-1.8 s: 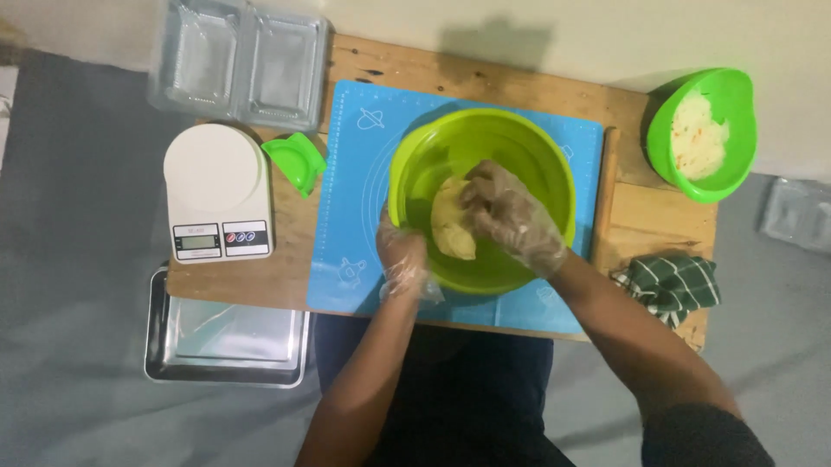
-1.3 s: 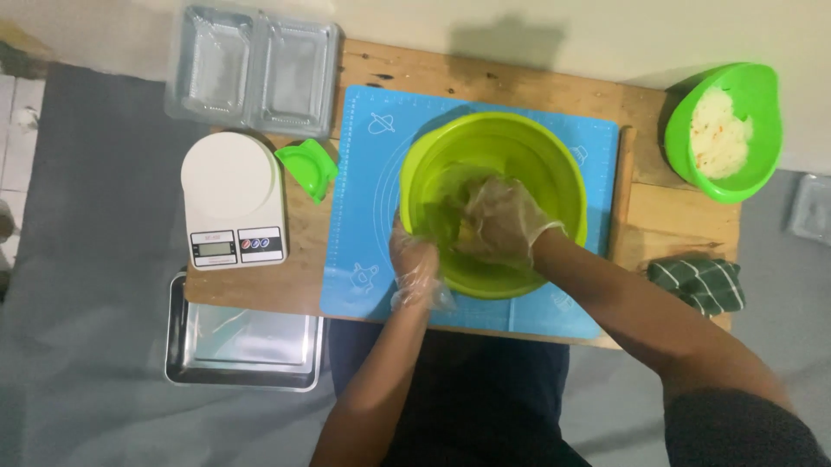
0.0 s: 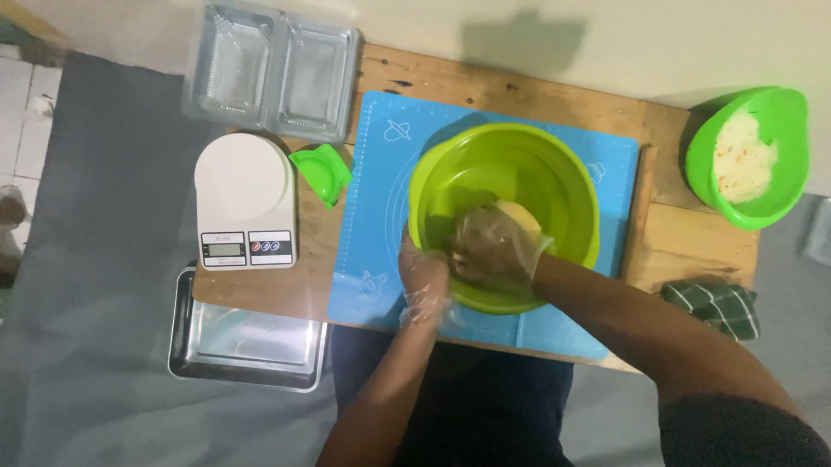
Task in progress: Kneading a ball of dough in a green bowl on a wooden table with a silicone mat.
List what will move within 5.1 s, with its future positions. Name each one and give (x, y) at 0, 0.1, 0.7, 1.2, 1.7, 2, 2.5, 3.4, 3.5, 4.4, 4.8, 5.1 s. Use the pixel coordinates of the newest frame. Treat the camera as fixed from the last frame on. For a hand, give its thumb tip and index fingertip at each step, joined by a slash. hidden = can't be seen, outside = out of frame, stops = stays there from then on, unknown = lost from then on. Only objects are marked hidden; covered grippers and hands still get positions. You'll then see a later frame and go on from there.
yellow dough ball: (506, 231) (508, 225) (490, 233) (475, 225) (483, 219) (497, 216) (489, 239) (480, 239) (471, 234) (506, 248) (495, 236) (504, 253)
lime green mixing bowl: (504, 218) (506, 213) (502, 220) (497, 216) (500, 216) (500, 215) (496, 217) (501, 218) (498, 219) (510, 229) (506, 230) (503, 243)
left hand: (448, 255)/(434, 211) (449, 248)/(434, 212) (451, 248)/(430, 216) (447, 247)/(435, 219) (446, 244)/(427, 215) (449, 244)/(429, 213) (442, 224)/(427, 204) (453, 236)/(432, 211) (455, 233)/(433, 208) (445, 245)/(437, 225) (440, 256)/(438, 235) (443, 231)/(433, 222)
right hand: (454, 261)/(457, 241) (453, 249)/(454, 236) (513, 269)/(495, 213) (448, 231)/(468, 210) (502, 258)/(501, 222) (494, 242)/(519, 196) (456, 221)/(478, 206) (468, 283)/(448, 220) (452, 263)/(447, 221) (518, 272)/(504, 223) (483, 249)/(498, 232) (474, 238)/(491, 211)

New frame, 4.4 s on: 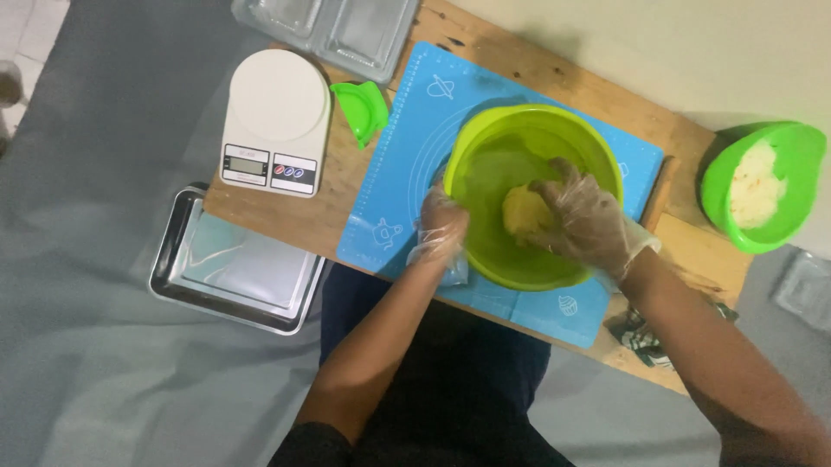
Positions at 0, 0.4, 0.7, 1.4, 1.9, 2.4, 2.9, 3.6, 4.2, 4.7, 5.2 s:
yellow dough ball: (528, 213) (517, 203) (527, 216) (489, 210) (494, 209) (493, 205) (492, 209) (492, 208) (508, 199) (481, 184) (484, 185)
lime green mixing bowl: (534, 197) (531, 196) (529, 206) stops
white digital kitchen scale: (275, 125) (275, 125) (275, 125) (275, 125) (273, 120) (291, 141) (295, 148) stops
left hand: (468, 201)/(463, 182) (464, 208)/(464, 190) (476, 181)/(464, 175) (452, 217)/(446, 166) (316, 127)/(238, 80) (328, 168)/(290, 103) (296, 170)/(239, 125) (400, 154)/(387, 117) (452, 213)/(444, 144) (452, 211)/(443, 144) (376, 135)/(362, 115)
right hand: (535, 239)/(532, 188) (502, 213)/(520, 199) (504, 194)/(521, 175) (462, 211)/(504, 177) (474, 206)/(507, 186) (472, 198)/(504, 180) (473, 203)/(503, 180) (469, 209)/(491, 173) (532, 208)/(533, 154) (473, 198)/(494, 165) (474, 190)/(497, 167)

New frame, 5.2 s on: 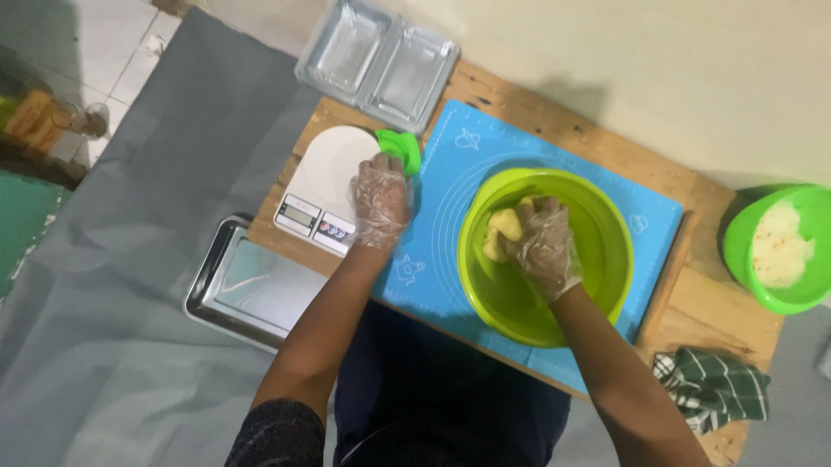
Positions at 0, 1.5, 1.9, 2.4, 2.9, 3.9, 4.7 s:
yellow dough ball: (508, 231) (506, 236) (508, 235) (506, 236) (507, 241) (516, 260) (526, 252)
small green dumpling mold: (401, 150) (417, 167) stops
left hand: (409, 181)/(399, 163) (330, 256)/(322, 231) (330, 259)/(320, 233) (364, 264)/(355, 235) (464, 261)/(454, 215) (472, 254)/(462, 213) (471, 255)/(457, 220)
right hand: (498, 235)/(521, 215) (483, 261)/(508, 204) (495, 254)/(512, 215) (492, 241)/(524, 199) (505, 248)/(503, 218) (497, 275)/(513, 216) (520, 222)/(528, 203)

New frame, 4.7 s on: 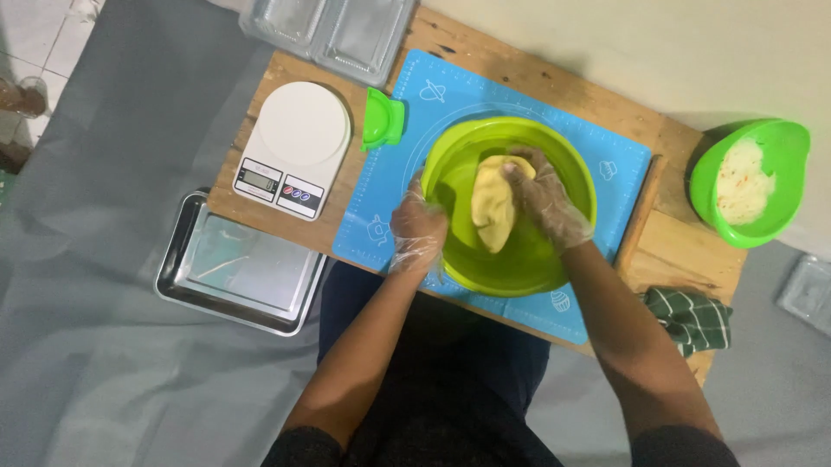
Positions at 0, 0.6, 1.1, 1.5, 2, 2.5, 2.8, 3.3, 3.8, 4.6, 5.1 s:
yellow dough ball: (496, 200) (467, 206) (481, 214) (479, 216) (458, 143) (274, 117) (274, 114) (278, 107) (275, 107) (274, 111) (265, 91)
left hand: (440, 205)/(424, 171) (435, 209)/(427, 173) (438, 207)/(431, 170) (433, 205)/(426, 171) (388, 218)/(372, 191) (281, 333)/(269, 311) (272, 331)/(272, 315) (275, 329)/(280, 313) (284, 324)/(287, 310) (270, 328)/(282, 315) (270, 329)/(280, 318)
right hand: (487, 167)/(495, 149) (450, 229)/(463, 167) (466, 184)/(489, 178) (467, 209)/(497, 182) (470, 138)/(492, 92) (269, 100)/(274, 68) (267, 96)/(268, 65) (285, 75)/(306, 43) (268, 84)/(300, 55) (261, 94)/(296, 72) (270, 62)/(284, 42)

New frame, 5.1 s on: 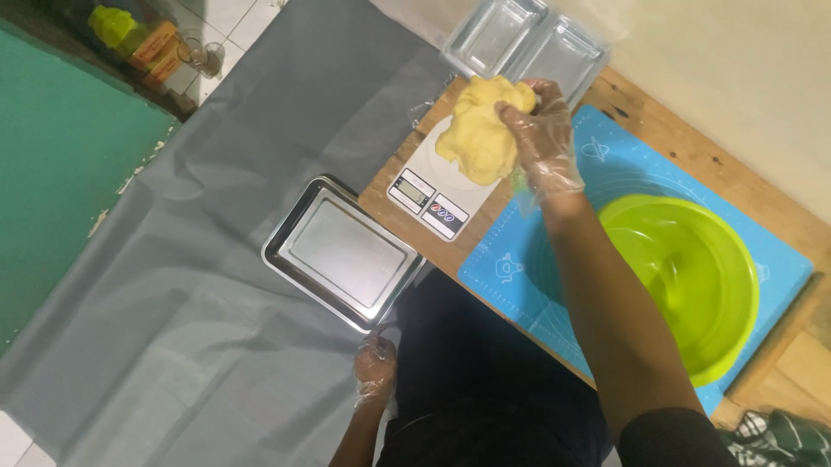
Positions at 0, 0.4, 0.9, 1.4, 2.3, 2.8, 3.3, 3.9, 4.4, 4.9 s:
yellow dough ball: (484, 128) (697, 194) (653, 296) (649, 269) (682, 254) (647, 233) (677, 281) (635, 287) (645, 283) (614, 282)
lime green mixing bowl: (663, 292) (663, 292) (663, 292) (663, 292) (665, 275) stops
left hand: (385, 334)/(395, 325) (413, 324)/(410, 305) (491, 312)/(502, 293) (606, 264)/(614, 215) (609, 250)/(632, 183) (608, 250)/(629, 182) (600, 249)/(620, 183) (601, 247)/(625, 177) (610, 248)/(631, 180) (614, 243)/(634, 176)
right hand: (502, 105)/(520, 90) (712, 202)/(759, 158) (673, 292)/(686, 261) (619, 299)/(631, 247) (700, 279)/(732, 230) (615, 262)/(623, 217) (701, 247)/(678, 229) (614, 253)/(644, 252) (674, 264)/(668, 225) (578, 255)/(631, 240)

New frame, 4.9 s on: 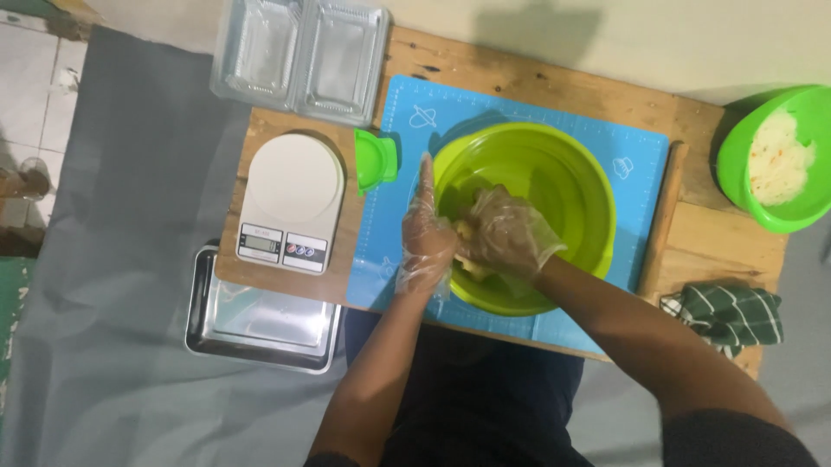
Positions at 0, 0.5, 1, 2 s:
yellow dough ball: (480, 246) (500, 220) (519, 238) (496, 198)
left hand: (442, 224)/(426, 153) (443, 229)/(426, 159) (447, 232)/(436, 156) (463, 218)/(450, 163)
right hand: (435, 238)/(476, 201) (509, 218)/(513, 197) (463, 257)/(476, 221) (482, 225)/(491, 165)

